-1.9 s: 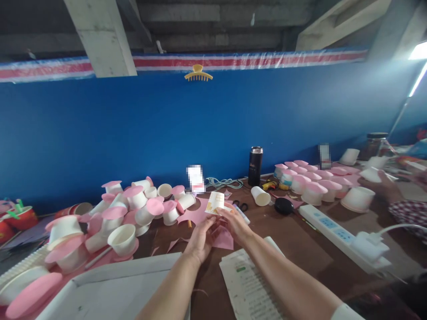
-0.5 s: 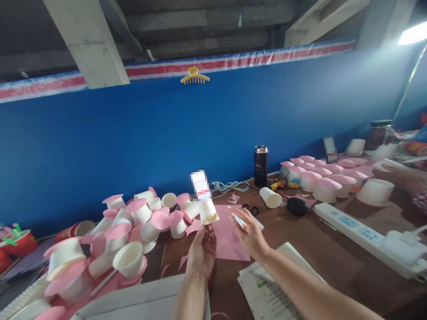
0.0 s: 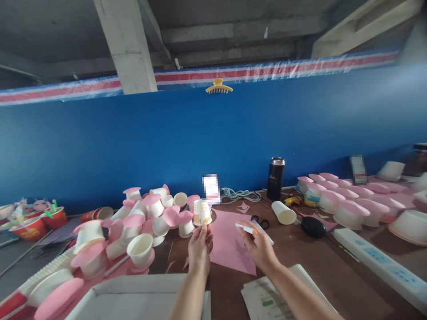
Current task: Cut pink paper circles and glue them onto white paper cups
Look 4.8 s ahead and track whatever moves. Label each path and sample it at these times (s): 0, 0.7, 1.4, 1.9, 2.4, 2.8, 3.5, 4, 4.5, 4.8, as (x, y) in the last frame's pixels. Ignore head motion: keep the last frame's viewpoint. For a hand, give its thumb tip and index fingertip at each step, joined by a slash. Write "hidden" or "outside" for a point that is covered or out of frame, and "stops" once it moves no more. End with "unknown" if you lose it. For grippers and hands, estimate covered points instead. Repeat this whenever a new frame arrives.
white paper cup with yellow print: (202, 212) (202, 208) (215, 224) (229, 243) (228, 241) stops
white marker pen: (246, 228) (253, 228) (254, 226) (259, 222) (257, 224) (250, 226) (249, 229) (246, 236) (247, 234) (249, 231)
left hand: (208, 224)/(207, 225) (200, 221)/(198, 221) (210, 230)/(211, 231) (221, 242)/(222, 245) (223, 232)/(214, 218) (229, 242)/(222, 225) (227, 246)/(222, 230) stops
right hand: (241, 229)/(236, 221) (247, 225)/(242, 214) (248, 223)/(243, 212) (251, 219)/(248, 211) (249, 221)/(246, 212) (243, 226)/(239, 218) (241, 230)/(240, 237) (238, 238)/(241, 245) (240, 236)/(245, 245) (242, 231)/(246, 239)

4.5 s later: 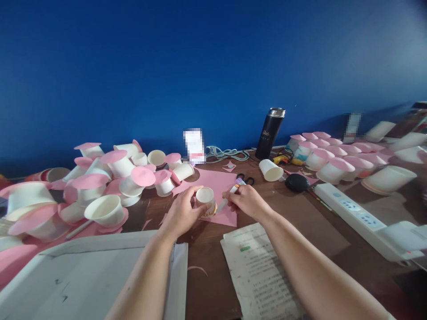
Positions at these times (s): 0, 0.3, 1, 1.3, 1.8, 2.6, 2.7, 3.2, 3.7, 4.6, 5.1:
white marker pen: (231, 192) (233, 188) (228, 188) (225, 187) (222, 183) hidden hidden hidden (225, 190) (208, 231) (216, 227)
right hand: (223, 194)/(228, 202) (226, 189)/(230, 197) (226, 183)/(229, 191) (224, 183)/(226, 188) (220, 180)/(222, 184) (202, 182)/(208, 185) (196, 186)/(205, 187) (193, 191)/(201, 191) (222, 185)/(223, 191) (209, 233)/(198, 225) (214, 231)/(203, 228)

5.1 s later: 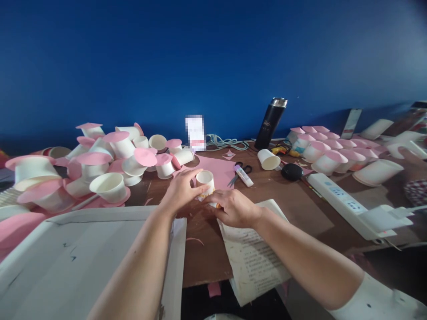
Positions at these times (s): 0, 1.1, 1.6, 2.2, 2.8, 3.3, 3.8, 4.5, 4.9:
white paper cup with yellow print: (205, 183) (206, 182) (182, 154) (173, 145) (201, 160) (217, 159) stops
white marker pen: (214, 204) (240, 167) (242, 163) (250, 155) (252, 153) (248, 155) (240, 163) (230, 166) (227, 170)
orange marker cap: hidden hidden (187, 178) (187, 178) (187, 178) (187, 178) (183, 178) (206, 176) (207, 178)
left hand: (208, 185)/(205, 170) (208, 183)/(205, 170) (181, 161)/(168, 151) (165, 157)/(163, 152) (198, 174)/(189, 165) (185, 173)/(188, 172) (188, 177)/(184, 181) (204, 180)/(207, 180) (206, 182)/(209, 178)
right hand: (212, 207)/(202, 205) (245, 161)/(241, 165) (243, 159)/(240, 163) (250, 154)/(246, 151) (245, 162)/(246, 152) (242, 165)/(241, 155) (235, 168)/(232, 161) (235, 162)/(231, 169) (232, 165)/(230, 176)

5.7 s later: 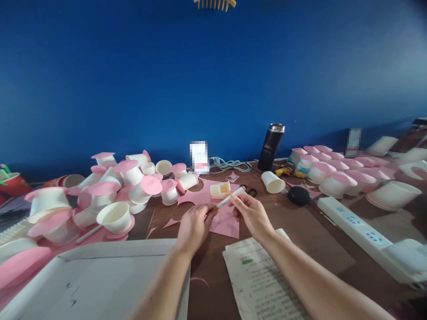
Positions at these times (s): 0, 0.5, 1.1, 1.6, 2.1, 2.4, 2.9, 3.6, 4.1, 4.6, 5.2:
white marker pen: (229, 197) (199, 193) (183, 196) (180, 194) (176, 198) (179, 198) stops
pink paper sheet: (221, 215) (221, 215) (221, 215) (221, 215) (221, 215) (221, 215) (215, 209) (216, 196) (222, 185) (224, 194) (232, 195)
black-handled scissors: (249, 192) (249, 192) (249, 192) (237, 202) (241, 205) (249, 189) (235, 186) (246, 183) (248, 184) (256, 182) (257, 182)
left hand: (214, 212)/(216, 209) (197, 205)/(196, 209) (184, 204)/(183, 207) (185, 204)/(186, 201) (193, 210)/(195, 216) (199, 218)/(198, 220) (195, 221)/(199, 222) (196, 204)/(197, 204) (208, 211)/(216, 204) (204, 201)/(208, 214) (214, 203)/(232, 218)
right hand: (232, 195)/(229, 201) (227, 197)/(229, 186) (250, 186)/(243, 184) (248, 191)/(244, 192) (256, 198)/(250, 198) (263, 187)/(257, 184) (233, 190)/(234, 182) (242, 189)/(243, 182) (248, 184)/(244, 185) (250, 186)/(252, 180) (252, 184)/(249, 180)

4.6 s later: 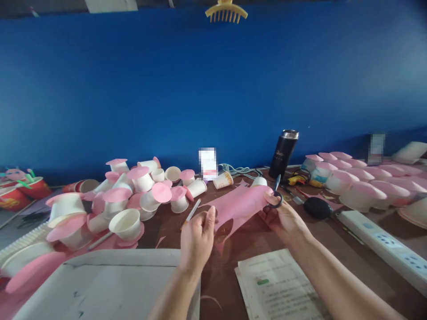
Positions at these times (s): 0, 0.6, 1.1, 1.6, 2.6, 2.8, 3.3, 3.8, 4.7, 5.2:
pink paper sheet: (237, 206) (246, 207) (230, 197) (230, 217) (219, 214) (219, 214) (199, 208) (188, 202) (194, 206) hidden
black-handled scissors: (274, 196) (277, 196) (274, 196) (263, 201) (253, 206) (253, 206) (253, 205) (232, 225) (229, 228) (230, 229)
left hand: (216, 212)/(219, 226) (225, 214)/(245, 231) (219, 212)/(214, 213) (219, 211)/(226, 212) (218, 212)/(222, 211) (219, 211)/(223, 210) (208, 207)/(213, 213) (197, 202)/(199, 217) (208, 206)/(205, 209) unknown
right hand: (264, 197)/(266, 190) (267, 195)/(262, 190) (264, 197)/(262, 194) (254, 207)/(254, 201) (247, 214)/(248, 209) (246, 214)/(248, 210) (247, 208)/(246, 204) (231, 235)/(225, 229) (223, 234)/(222, 233) (224, 234)/(223, 232)

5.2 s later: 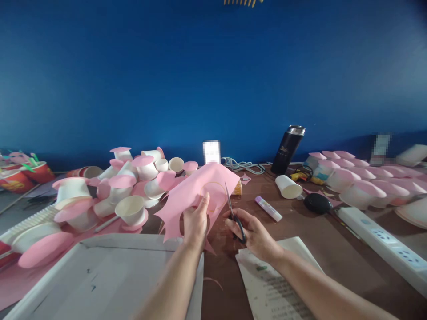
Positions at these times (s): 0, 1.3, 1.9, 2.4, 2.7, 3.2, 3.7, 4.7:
right hand: (228, 222)/(226, 221) (230, 221)/(229, 221) (231, 219)/(230, 219) (231, 219)/(229, 220) (231, 220)/(234, 227) (231, 221)/(232, 228) (234, 223)/(229, 222) (238, 225)/(248, 234)

